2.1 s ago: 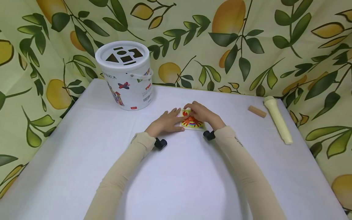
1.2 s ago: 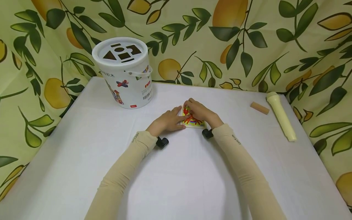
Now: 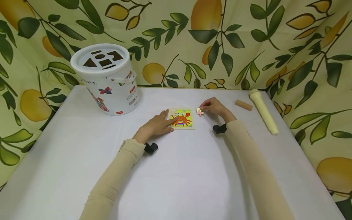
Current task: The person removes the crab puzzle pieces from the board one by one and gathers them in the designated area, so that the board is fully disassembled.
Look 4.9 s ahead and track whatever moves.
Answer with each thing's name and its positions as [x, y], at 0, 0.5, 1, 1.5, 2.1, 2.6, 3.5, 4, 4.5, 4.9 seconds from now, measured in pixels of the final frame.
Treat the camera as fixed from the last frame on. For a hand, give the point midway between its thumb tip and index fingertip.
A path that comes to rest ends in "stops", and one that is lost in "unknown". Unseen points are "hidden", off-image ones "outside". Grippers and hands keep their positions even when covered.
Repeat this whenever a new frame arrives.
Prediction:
puzzle edge piece with crab eyes: [181, 114] [181, 114] [180, 114] [179, 113] [181, 109] [211, 112] stops
right hand: [203, 108] [199, 107] [179, 112] [181, 111] [186, 106] [216, 108] [198, 109] [187, 116] stops

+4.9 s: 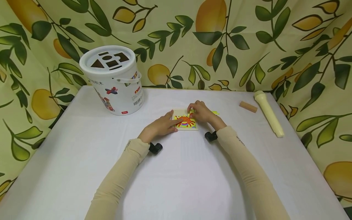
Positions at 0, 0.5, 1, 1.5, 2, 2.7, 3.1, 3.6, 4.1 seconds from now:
puzzle corner piece with round red claw: [191, 112] [202, 109] [224, 114] stops
puzzle edge piece with crab side and legs: [178, 119] [178, 119] [178, 119] [178, 119] [178, 119] [178, 118] [179, 117] [203, 121] hidden
right hand: [191, 115] [204, 104] [227, 110] [217, 107] [181, 114] [181, 116] [184, 113] [208, 117] unknown

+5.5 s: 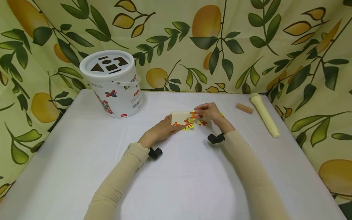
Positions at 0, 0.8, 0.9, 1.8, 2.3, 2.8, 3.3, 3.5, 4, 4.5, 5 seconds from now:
puzzle piece with orange crab body: [194, 116] [213, 124] stops
puzzle edge piece with orange leg joint: [190, 121] [190, 121] [190, 121] [189, 120] [190, 118] [224, 123] [223, 125] stops
right hand: [198, 110] [218, 119] [217, 118] [190, 118] [193, 115] [227, 119] [227, 122] [224, 119] [179, 121] stops

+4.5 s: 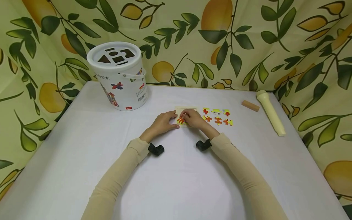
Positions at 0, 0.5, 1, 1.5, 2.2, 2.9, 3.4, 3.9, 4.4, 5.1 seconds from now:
puzzle corner piece with red legs: [181, 122] [181, 121] [204, 121] [207, 127] hidden hidden hidden [207, 127] stops
puzzle edge piece with striped belly: [189, 122] [189, 122] [189, 122] [189, 122] [186, 122] [186, 123] [187, 122] [190, 121] [220, 130] [218, 129]
right hand: [183, 116] [183, 117] [207, 117] [212, 123] [187, 118] [188, 118] [188, 119] [192, 117] [223, 125] [212, 118]

